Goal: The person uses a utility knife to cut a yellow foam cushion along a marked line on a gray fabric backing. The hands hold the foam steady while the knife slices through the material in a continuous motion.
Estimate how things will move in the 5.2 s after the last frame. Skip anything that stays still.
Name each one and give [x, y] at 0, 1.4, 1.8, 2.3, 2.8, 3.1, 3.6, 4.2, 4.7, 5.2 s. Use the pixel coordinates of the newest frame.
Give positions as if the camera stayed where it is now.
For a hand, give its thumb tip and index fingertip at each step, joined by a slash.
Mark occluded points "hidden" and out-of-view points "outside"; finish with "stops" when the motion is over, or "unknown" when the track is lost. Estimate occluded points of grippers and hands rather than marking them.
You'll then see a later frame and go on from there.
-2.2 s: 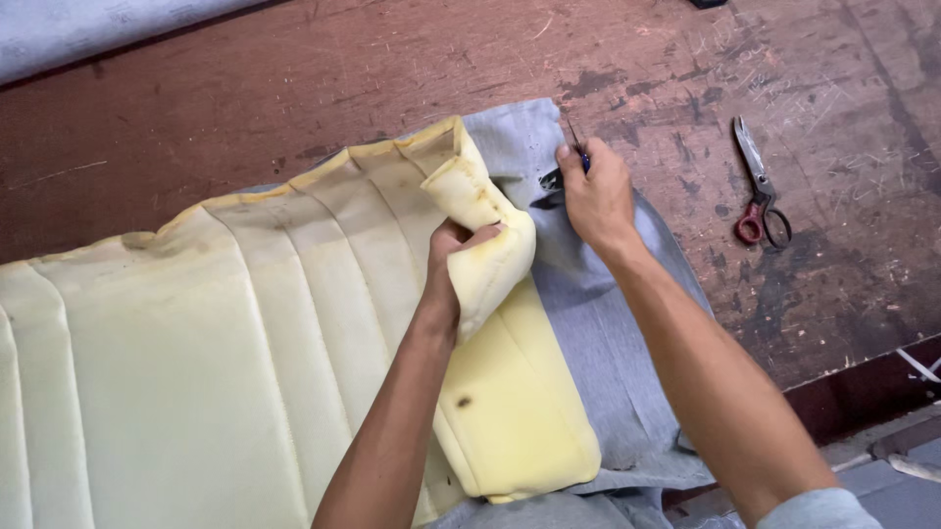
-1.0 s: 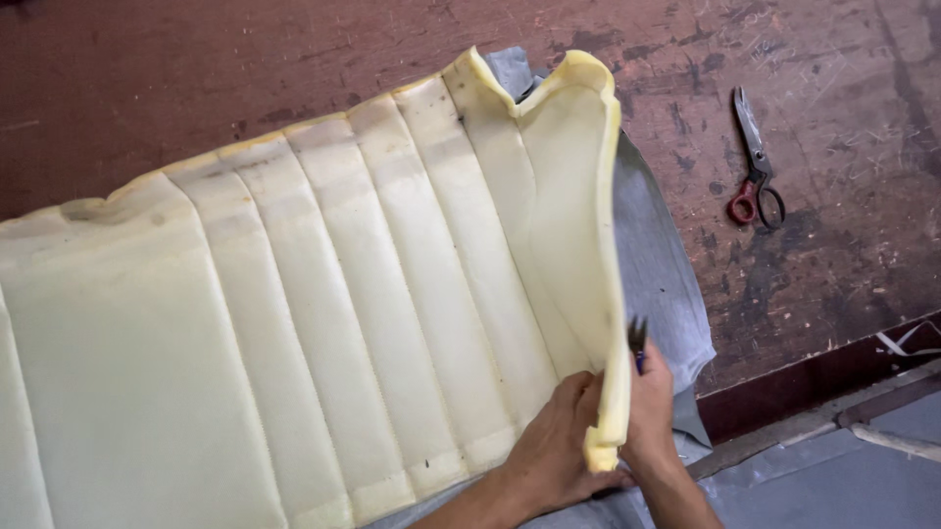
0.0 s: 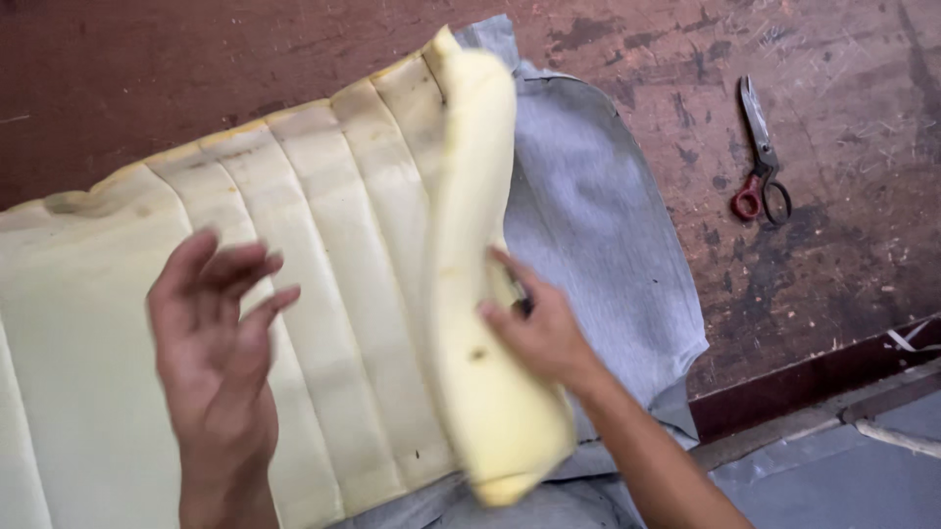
blue-handled thread snips: [520, 300] [494, 209] [493, 194] [493, 194] [489, 191] [491, 195] [493, 193] [490, 185] [510, 173] [643, 212]
left hand: [257, 325]/[214, 247] [456, 173]/[441, 154] [457, 167]/[454, 150] [453, 170]/[452, 152] [455, 175]/[451, 156] [451, 176]/[448, 157] [461, 187]/[454, 161] [458, 193]/[453, 165] [435, 191]/[427, 163] [458, 67]/[391, 12]
right hand: [490, 314]/[500, 261] [509, 200]/[482, 214] [499, 188]/[479, 204] [500, 190]/[485, 209] [493, 186]/[480, 205] [495, 191]/[485, 210] [496, 184]/[484, 206] [497, 182]/[486, 207] [517, 171]/[501, 195] [624, 211]/[626, 213]

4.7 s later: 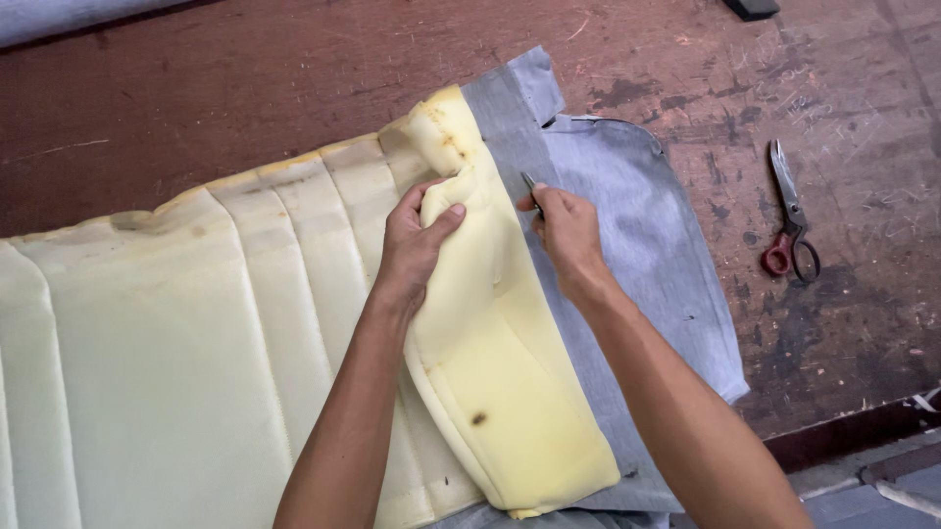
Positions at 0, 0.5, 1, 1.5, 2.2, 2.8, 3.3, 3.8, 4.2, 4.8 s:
yellow foam padding: [257, 356] [256, 335] [261, 313] [266, 320] [294, 316] [307, 320] [312, 318] [302, 332] [291, 332] [301, 328]
gray fabric backing: [632, 257] [632, 257] [655, 270] [609, 233] [599, 230] stops
blue-handled thread snips: [534, 191] [660, 232] [644, 281] [627, 331] [626, 394] [614, 386] [619, 388] [624, 404] [608, 373] [620, 394]
left hand: [463, 205]/[456, 179] [493, 90]/[431, 40] [565, 433]/[538, 403] [577, 365]/[569, 343] [583, 352]/[608, 340] [580, 358]/[593, 340] [609, 346]/[594, 330] [553, 322]/[548, 299] [547, 421]/[580, 433] [569, 381]/[563, 351]
right hand: [540, 189]/[524, 212] [642, 231]/[643, 233] [618, 295]/[585, 292] [628, 345]/[634, 322] [615, 404]/[630, 381] [608, 400]/[620, 375] [610, 395]/[623, 373] [617, 413]/[633, 390] [598, 381]/[600, 352] [620, 404]/[617, 373]

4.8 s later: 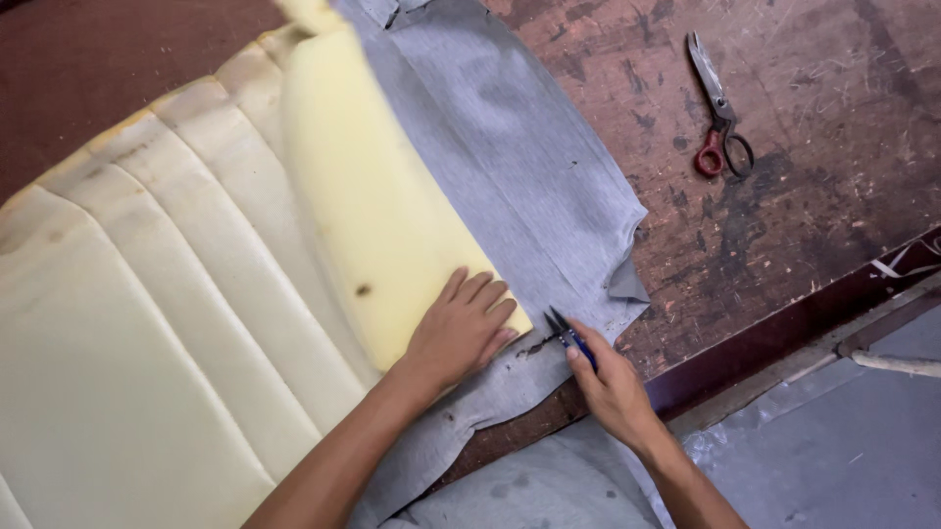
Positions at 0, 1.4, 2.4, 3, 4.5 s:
blue-handled thread snips: [570, 338] [531, 336] [531, 336] [528, 333] [535, 348]
left hand: [517, 333]/[510, 304] [495, 356]/[513, 326] [492, 355]/[511, 329] [509, 340]/[513, 324] [506, 357]/[503, 334]
right hand: [570, 347]/[567, 318] [536, 351]/[537, 319] [533, 368]/[541, 325] [533, 362]/[541, 312] [540, 379]/[550, 339]

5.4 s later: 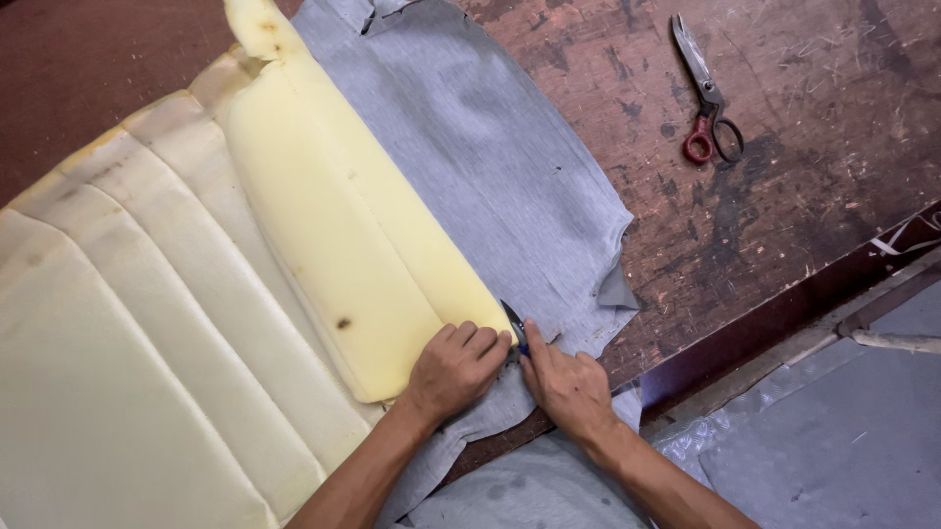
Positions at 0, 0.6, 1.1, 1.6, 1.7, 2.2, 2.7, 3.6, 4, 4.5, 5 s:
yellow foam padding: [209, 326] [199, 326] [188, 324] [190, 325] [191, 324] [187, 332] [173, 349] [180, 340] [170, 342] [172, 360] [202, 361]
blue-handled thread snips: [518, 329] [489, 289] [492, 294] [492, 297] [493, 295] [475, 262] [458, 253] [456, 270] [448, 256] [454, 271] [493, 306]
left hand: [501, 356]/[504, 336] [488, 366]/[495, 345] [459, 346]/[458, 330] [484, 325]/[469, 314] [481, 331]/[466, 308] [484, 353]/[478, 330] [475, 366]/[460, 344] [427, 288]/[414, 254] [434, 292]/[424, 258] [433, 297]/[420, 260] [449, 198]/[414, 172]
right hand: [523, 360]/[529, 320] [511, 320]/[503, 277] [502, 323]/[505, 282] [501, 327]/[506, 283] [501, 327]/[503, 282] [491, 298]/[486, 253] [466, 289]/[468, 245] [468, 303]/[464, 260] [467, 286]/[457, 247] [465, 303]/[461, 261] [492, 341]/[496, 291]

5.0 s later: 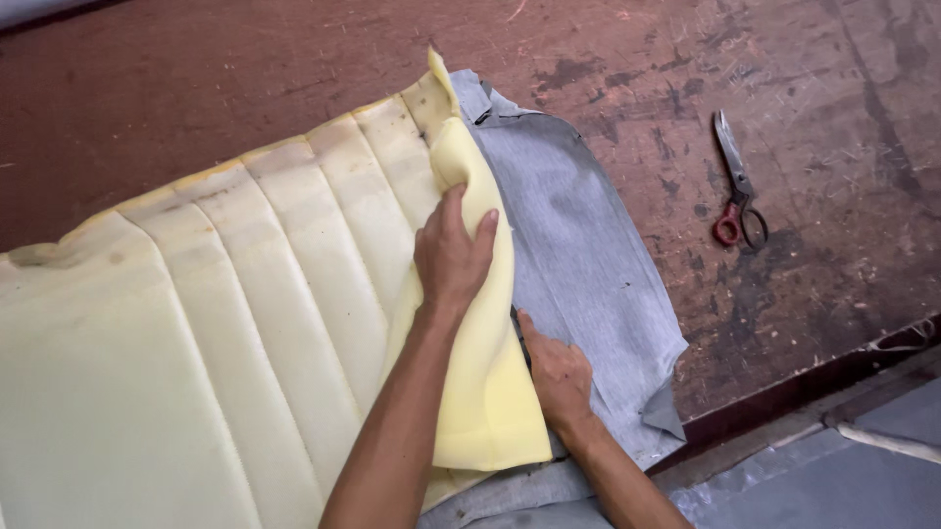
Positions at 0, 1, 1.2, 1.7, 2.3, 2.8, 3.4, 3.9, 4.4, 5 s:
yellow foam padding: [235, 353] [221, 335] [219, 332] [213, 340] [217, 339] [215, 342] stops
blue-handled thread snips: [519, 326] [486, 290] [484, 282] [489, 290] [494, 310] [483, 296] [486, 292] [481, 293] [481, 284] [471, 274]
left hand: [491, 217]/[459, 188] [441, 269]/[419, 226] [442, 267]/[420, 224] [479, 328]/[493, 296] [485, 354]/[470, 322] [483, 346]/[468, 329] [481, 302]/[446, 315] [457, 295]/[450, 256] [455, 292]/[452, 260] [456, 292]/[455, 268]
right hand: [514, 360]/[524, 312] [500, 326]/[496, 282] [497, 319]/[494, 275] [503, 327]/[499, 281] [497, 341]/[506, 298] [485, 318]/[490, 282] [488, 319]/[495, 277] [484, 313]/[487, 281] [480, 301]/[485, 258] [476, 290]/[478, 258]

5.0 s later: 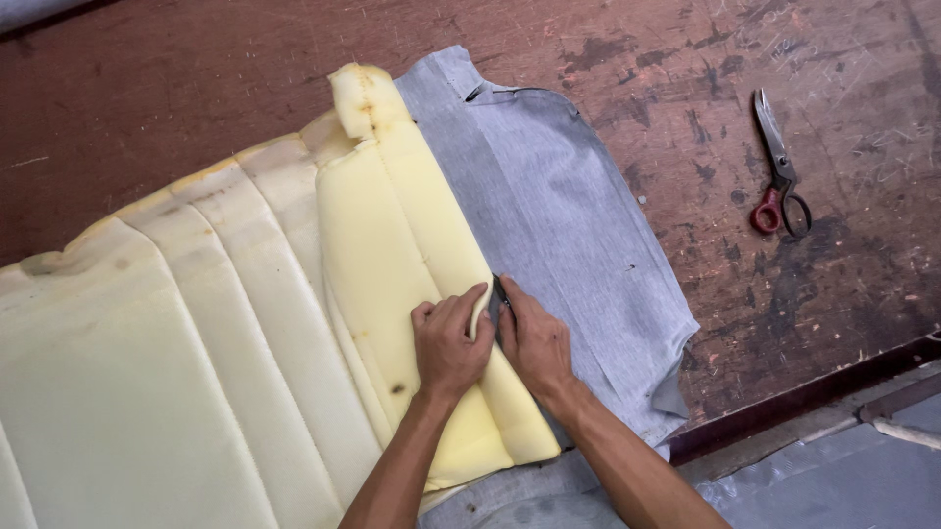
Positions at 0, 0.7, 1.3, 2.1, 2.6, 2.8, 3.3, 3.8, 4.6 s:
left hand: [485, 313]/[485, 288] [484, 318]/[485, 295] [483, 322]/[486, 300] [469, 330]/[468, 300] [472, 330]/[471, 303] [473, 330]/[471, 304] [479, 336]/[475, 308] [484, 337]/[486, 313] [480, 334]/[480, 308]
right hand: [504, 311]/[507, 278] [501, 302]/[505, 269] [500, 295]/[505, 264] [510, 293]/[513, 261] [500, 306]/[508, 275] [504, 310]/[511, 281] [495, 296]/[509, 256] [497, 316]/[511, 285] [513, 315]/[514, 283]

